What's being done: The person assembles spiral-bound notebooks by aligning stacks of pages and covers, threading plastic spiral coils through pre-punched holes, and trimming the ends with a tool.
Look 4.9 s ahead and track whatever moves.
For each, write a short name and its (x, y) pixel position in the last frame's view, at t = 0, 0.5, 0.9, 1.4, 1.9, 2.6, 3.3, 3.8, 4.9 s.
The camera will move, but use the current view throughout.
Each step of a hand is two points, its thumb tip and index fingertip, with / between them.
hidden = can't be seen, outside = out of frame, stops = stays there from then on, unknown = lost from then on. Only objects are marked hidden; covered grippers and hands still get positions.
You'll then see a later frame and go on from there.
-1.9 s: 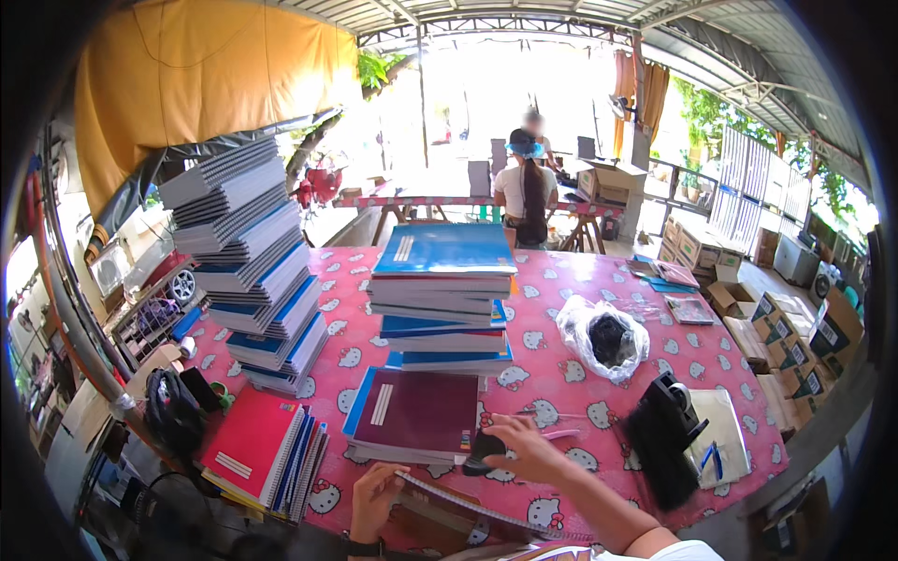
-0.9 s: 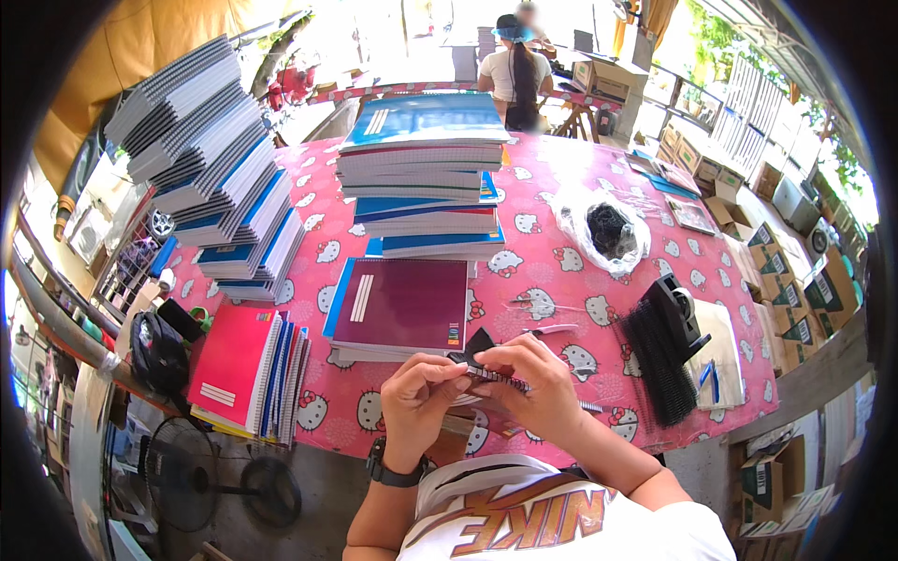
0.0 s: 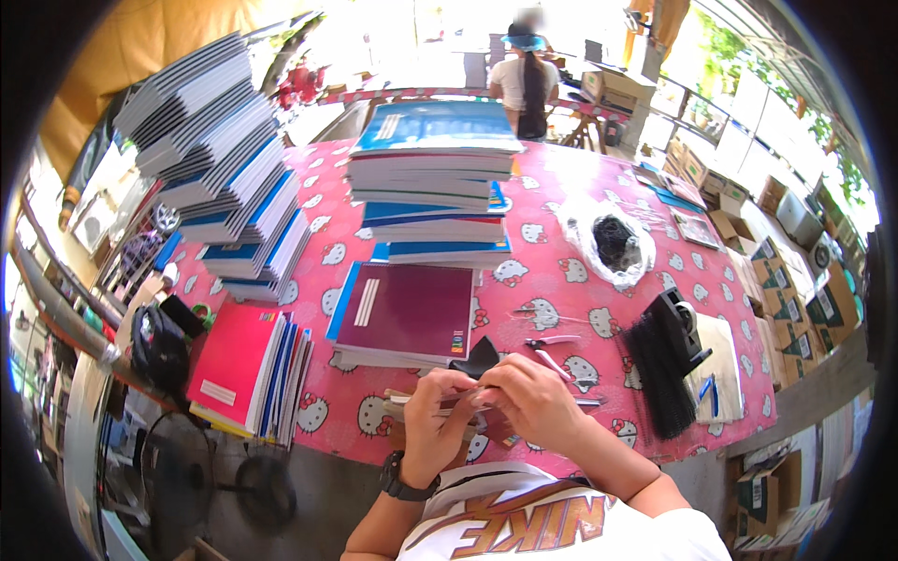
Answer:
brown spiral notebook: (498, 425) (480, 431) (458, 403) (435, 408) (177, 380) (234, 360) stops
left hand: (475, 394)/(463, 386) (482, 398)/(473, 387) (394, 375)/(393, 369) (355, 372)/(363, 371) (229, 271)/(219, 287) (389, 352)/(376, 315) (428, 344)/(425, 334) (433, 347)/(428, 342) (416, 334)/(423, 310)
right hand: (479, 400)/(488, 385) (482, 398)/(484, 384) (548, 412)/(551, 388) (529, 424)/(528, 404) (547, 398)/(542, 377) (489, 356)/(486, 345) (468, 366)/(462, 344) (460, 365)/(465, 329) (442, 331)/(447, 327)

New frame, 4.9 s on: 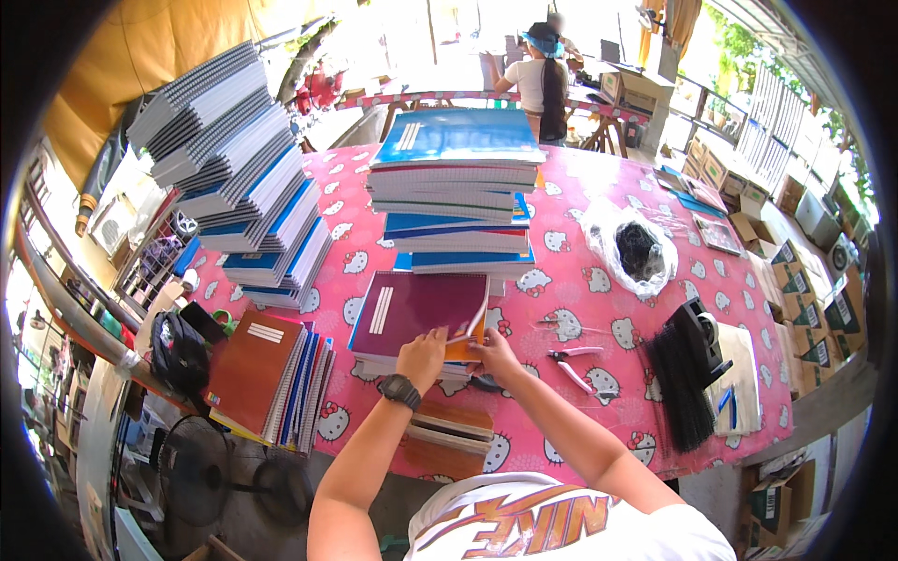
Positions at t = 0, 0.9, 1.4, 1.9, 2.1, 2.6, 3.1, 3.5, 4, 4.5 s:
orange notebook: (467, 344) (609, 308) (474, 398) (470, 418) (445, 421) (445, 425) (458, 420) (443, 411) (437, 410) (435, 420)
maroon notebook: (421, 313) (432, 332) stops
black spiral coil: hidden hidden hidden hidden hidden hidden (613, 427) (578, 436) (567, 442) (568, 451)
left hand: (441, 344)/(449, 321) (462, 359)/(449, 313) (381, 388)/(379, 372) (382, 395)/(381, 384) (382, 404)/(379, 387) (354, 386)/(361, 372) (488, 433)/(430, 388) (541, 439)/(529, 420) (521, 445)/(528, 438) (526, 457)/(530, 443)
right hand: (467, 342)/(472, 337) (652, 381)/(658, 374) (527, 449)/(525, 436) (522, 453)/(520, 440) (516, 460)/(511, 448) (634, 374)/(640, 369) (583, 414)/(574, 385) (556, 443)/(554, 424) (557, 449)/(545, 434) (551, 455)/(541, 424)

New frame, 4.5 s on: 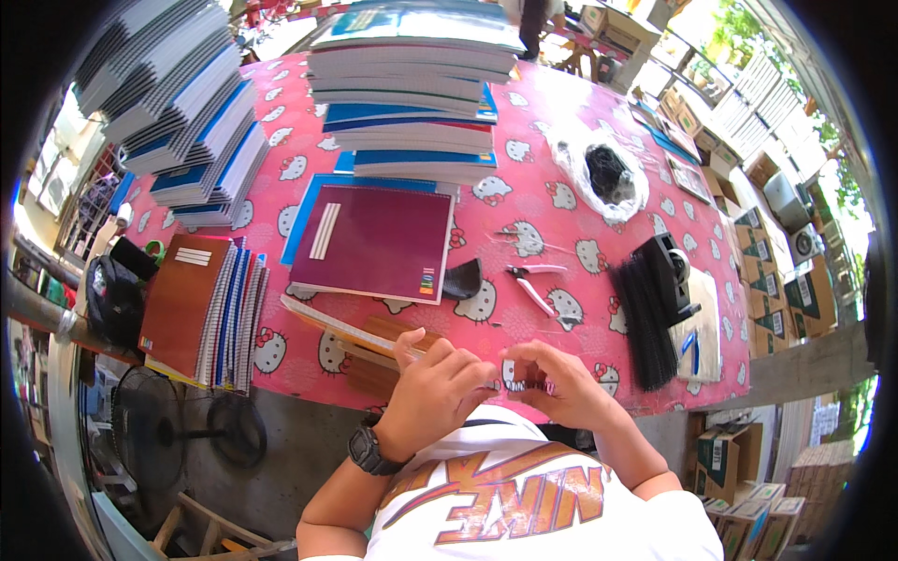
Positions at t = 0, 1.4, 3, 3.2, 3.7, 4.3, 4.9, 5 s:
orange notebook: (379, 346) (369, 333) (352, 347) (352, 346) (355, 339) (377, 352) stops
black rubber coil-rolling pad: (463, 279) (592, 337) (515, 396) (523, 365) (483, 372) (469, 339) (410, 320) (424, 331)
black spiral coil: (536, 386) (562, 398) (577, 421) (554, 405) (530, 399) (515, 379) (482, 378) (490, 382)
left hand: (486, 390)/(492, 374) (490, 380)/(490, 368) (454, 384)/(444, 375) (456, 384)/(446, 375) (434, 370)/(419, 351) (418, 360)/(394, 336) (416, 360)/(377, 300) (413, 362)/(369, 296)
right hand: (515, 389)/(504, 352) (629, 347)/(565, 320) (527, 417)/(488, 384) (534, 393)/(493, 365) (494, 385)/(469, 350) (472, 352)/(444, 327) (430, 345)/(416, 310) (429, 347)/(415, 312)

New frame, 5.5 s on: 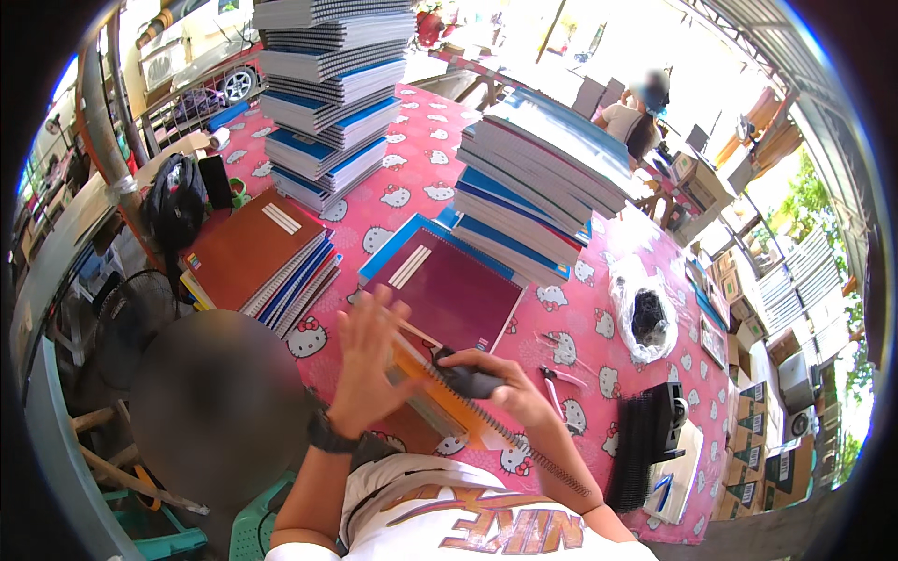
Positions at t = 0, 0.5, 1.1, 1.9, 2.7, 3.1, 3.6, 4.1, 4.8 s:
orange notebook: (428, 388) (432, 393) (447, 401) (465, 419) (545, 438) (533, 450) (505, 448) (469, 388) (230, 233)
black rubber coil-rolling pad: (469, 377) (470, 381) (454, 350) (461, 360) (550, 412) (544, 418) (546, 415) (535, 419) (526, 422)
black spiral coil: (508, 435) (495, 434) (481, 425) (476, 415) (562, 411) (546, 418) (529, 408) (478, 356) (263, 249)
left hand: (428, 382)/(399, 304) (391, 341)/(391, 308) (392, 343)/(390, 312) (419, 352)/(424, 321) (513, 399)/(514, 384) (506, 410)/(508, 402) (507, 400)/(502, 389) (392, 331)/(391, 322) (256, 274)/(244, 252)
right hand: (470, 383)/(452, 352) (464, 383)/(449, 352) (442, 368)/(441, 339) (484, 371)/(448, 340) (510, 416)/(535, 390) (506, 422)/(530, 403) (506, 410)/(528, 397) (593, 376)/(618, 331) (523, 391)/(524, 381)

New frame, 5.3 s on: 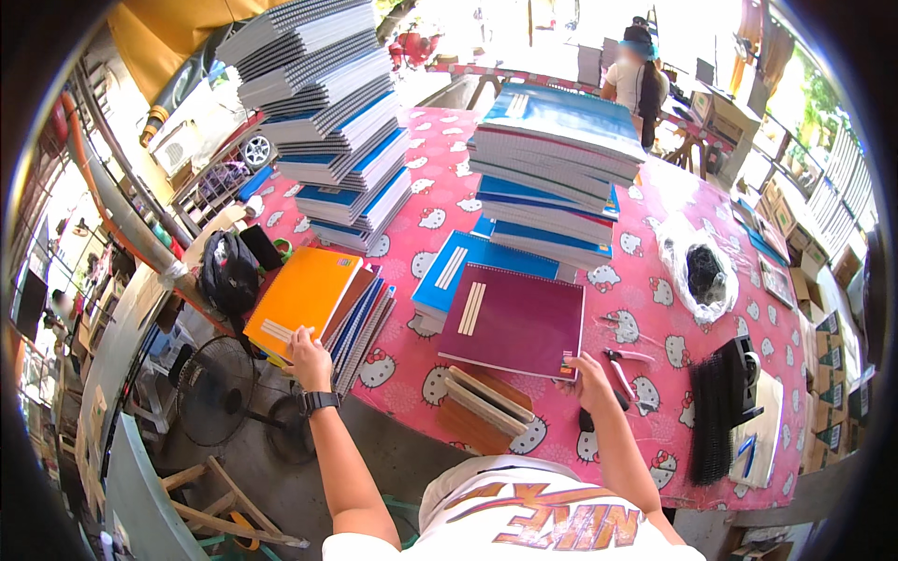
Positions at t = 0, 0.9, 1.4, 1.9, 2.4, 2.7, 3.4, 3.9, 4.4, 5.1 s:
maroon notebook: (514, 321) (529, 312) (484, 420) (485, 393) (488, 390) (496, 379) (484, 379) (479, 381) (479, 380) (465, 382)
black rubber coil-rolling pad: (589, 418) (589, 418) (589, 418) (589, 418) (589, 418) (589, 418) (589, 418) (589, 418) (589, 418) (598, 372)
black spiral coil: (337, 254) (326, 323) (341, 319) hidden hidden hidden hidden hidden hidden hidden
black spiral coil: hidden hidden hidden hidden hidden hidden (606, 439) (601, 438) (588, 444) (608, 436)
left hand: (320, 339)/(313, 333) (342, 308)/(333, 298) (429, 362)/(430, 349) (421, 357)/(417, 327) (402, 326)/(409, 314) (574, 446)/(570, 380) (557, 430)/(565, 422) (558, 427)/(565, 419) (564, 441)/(571, 429) (586, 436)/(576, 431)
right hand: (563, 356)/(563, 353) (576, 365)/(574, 349) (557, 446)/(556, 425) (562, 432)/(559, 413) (678, 390)/(691, 384) (687, 373)/(688, 366) (591, 442)/(584, 423) (589, 443)/(585, 428) (593, 427)/(585, 401) (600, 395)/(602, 384)

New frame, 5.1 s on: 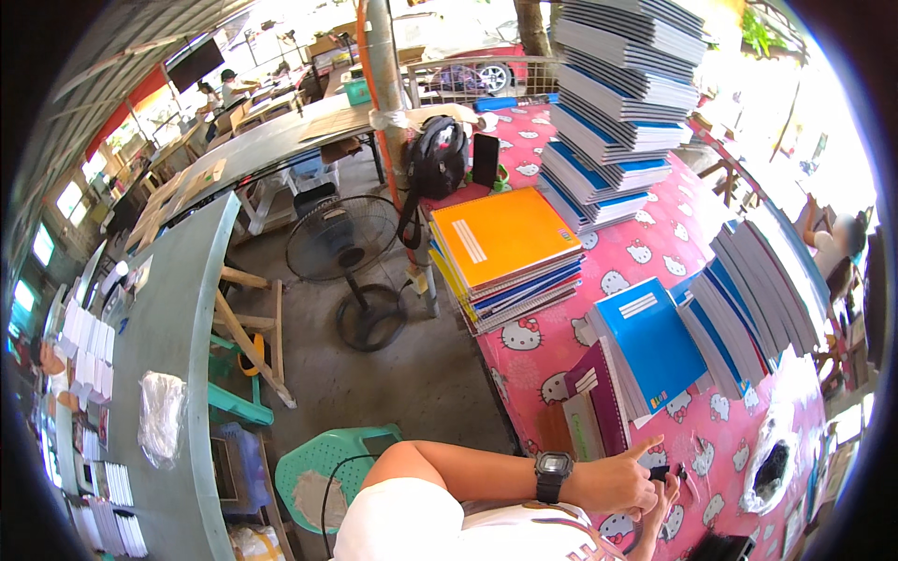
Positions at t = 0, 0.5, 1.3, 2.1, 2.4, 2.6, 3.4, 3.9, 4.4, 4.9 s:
black rubber coil-rolling pad: (659, 475) (662, 483) hidden (669, 513) (656, 506) (664, 508) (693, 500) (666, 501) stops
left hand: (637, 516)/(633, 507) (638, 519)/(640, 505) (635, 518)/(636, 501) (629, 512)/(634, 504) (629, 519)/(633, 507) (628, 506)/(634, 489) (635, 515)/(644, 503) (629, 516)/(635, 503) (624, 505)/(633, 492) (625, 485)/(636, 465)
right hand: (644, 494)/(653, 488) (648, 496)/(670, 478) (611, 511)/(640, 499) (685, 528)/(659, 493) (676, 518)/(653, 492) (672, 515)/(649, 497) (705, 523)/(693, 487) (676, 526)/(668, 486) (669, 522)/(654, 499) (666, 508)/(658, 484)

